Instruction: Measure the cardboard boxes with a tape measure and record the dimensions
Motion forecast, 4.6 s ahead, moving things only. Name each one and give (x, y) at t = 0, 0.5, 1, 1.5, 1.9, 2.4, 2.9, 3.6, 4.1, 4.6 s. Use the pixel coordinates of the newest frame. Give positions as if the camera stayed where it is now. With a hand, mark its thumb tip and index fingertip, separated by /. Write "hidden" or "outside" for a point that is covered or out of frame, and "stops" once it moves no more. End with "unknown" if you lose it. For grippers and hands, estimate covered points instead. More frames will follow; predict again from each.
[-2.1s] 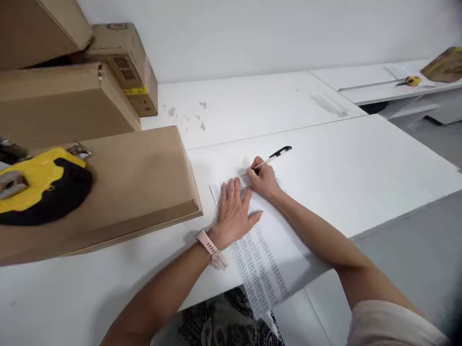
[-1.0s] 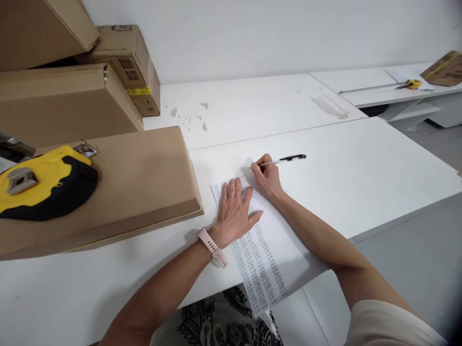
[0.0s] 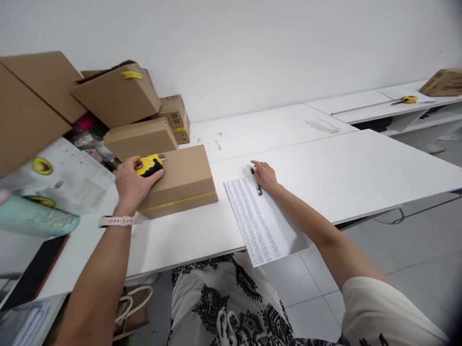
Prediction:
black and white pen: (257, 182) (240, 180) stops
yellow and black tape measure: (149, 166) (158, 188) (112, 177) (98, 184) (98, 184) (95, 187) (86, 189) (77, 201) (157, 302) (169, 249)
left hand: (165, 172)/(145, 162) (156, 183)/(164, 179) (118, 170)/(108, 162) (105, 169)/(91, 171) (107, 170)/(97, 178) (103, 175)/(96, 180) (96, 179)/(91, 181) (82, 188)/(78, 192) (141, 294)/(165, 277) (150, 228)/(177, 230)
right hand: (259, 171)/(251, 163) (195, 155)/(193, 178) (193, 150)/(206, 158) (205, 165)/(214, 172) (203, 165)/(198, 163) (200, 168)/(195, 167) (200, 168)/(196, 167) (201, 165)/(206, 166) (176, 149)/(181, 152) unknown

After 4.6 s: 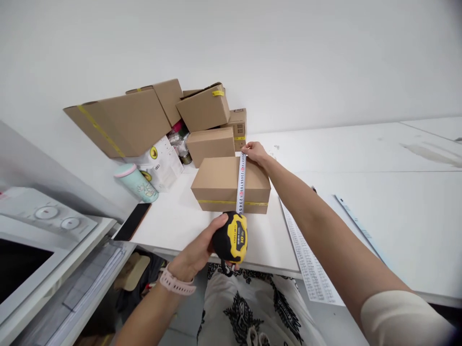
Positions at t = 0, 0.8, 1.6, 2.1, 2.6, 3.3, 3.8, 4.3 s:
yellow and black tape measure: (230, 237) (226, 248) (193, 216) (180, 189) (227, 237) (229, 232) (229, 239) (224, 253)
cardboard box with yellow tape: (231, 185) (231, 185) (231, 183) (236, 177) stops
left hand: (227, 213)/(241, 224) (222, 214)/(242, 231) (190, 215)/(191, 203) (169, 180)/(184, 175) (224, 215)/(236, 222) (228, 201)/(237, 213) (229, 207)/(244, 218) (239, 245)/(234, 221)

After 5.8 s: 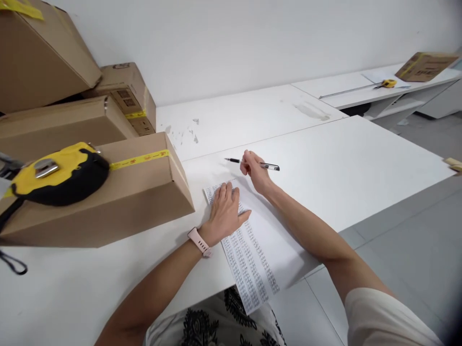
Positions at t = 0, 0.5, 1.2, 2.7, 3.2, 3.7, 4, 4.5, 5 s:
black and white pen: (254, 163) (267, 165) (261, 165) stops
right hand: (243, 152)/(243, 162) (233, 169)/(239, 171) (234, 174)/(241, 176) (235, 175)/(241, 176) stops

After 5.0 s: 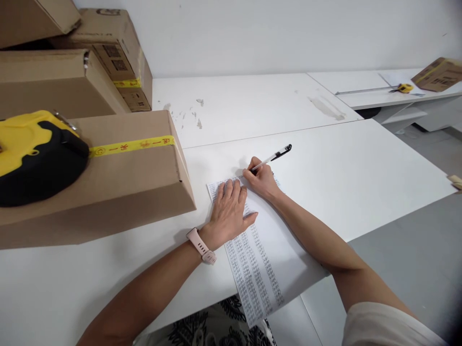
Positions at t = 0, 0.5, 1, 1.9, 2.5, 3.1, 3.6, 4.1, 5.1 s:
black and white pen: (269, 160) (271, 159) (270, 159) (270, 159) (277, 163) (250, 197) stops
yellow and black tape measure: (39, 158) (39, 158) (39, 158) (39, 158) (39, 158) (39, 158) (43, 146) outside outside
right hand: (245, 172)/(252, 174) (245, 171)/(252, 173) (246, 172)/(253, 174) (247, 172)/(253, 173) (248, 165)/(253, 168) (257, 162)/(253, 145) (178, 150)/(168, 134) unknown

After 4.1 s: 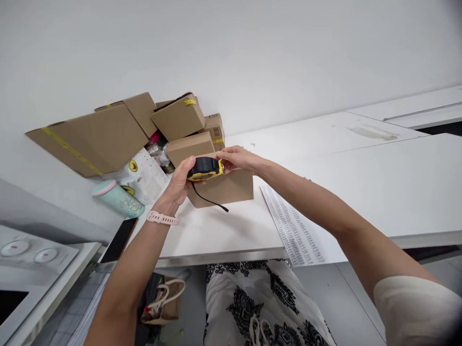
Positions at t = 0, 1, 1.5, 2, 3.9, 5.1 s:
yellow and black tape measure: (205, 169) (183, 205) (187, 204) (179, 199) (150, 220) (305, 283)
cardboard box with yellow tape: (222, 183) (222, 183) (215, 173) (232, 191) (222, 201) (222, 201)
left hand: (194, 157)/(200, 161) (179, 207)/(182, 197) (181, 204)/(184, 199) (172, 185)/(181, 196) (141, 215)/(152, 213) (292, 295)/(295, 260)
right hand: (212, 156)/(216, 163) (251, 180)/(255, 171) (246, 181)/(248, 173) (261, 168)/(264, 165) (260, 169)/(261, 167) (235, 169)/(233, 170)

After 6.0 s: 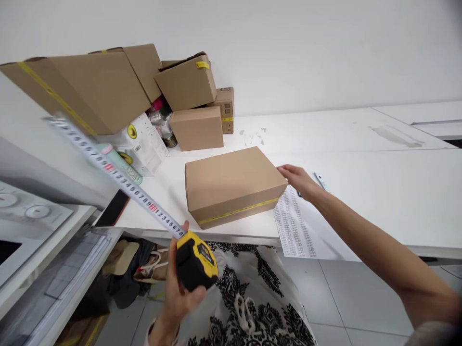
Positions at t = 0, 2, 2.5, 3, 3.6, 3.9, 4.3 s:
black and white pen: (299, 192) (299, 192) (299, 192) (299, 192) (299, 192) (299, 192) (307, 174)
yellow and black tape measure: (196, 261) (285, 294) (279, 289) (227, 232) (179, 179) (195, 159) (212, 153)
cardboard box with yellow tape: (234, 186) (234, 186) (234, 186) (234, 186) (227, 172) (223, 169) (223, 169)
right hand: (273, 166)/(273, 172) (239, 143)/(245, 146) (259, 120)/(261, 130) (287, 190)/(281, 183) (264, 155)/(270, 161) (272, 154)/(274, 159) (295, 176)/(297, 174)

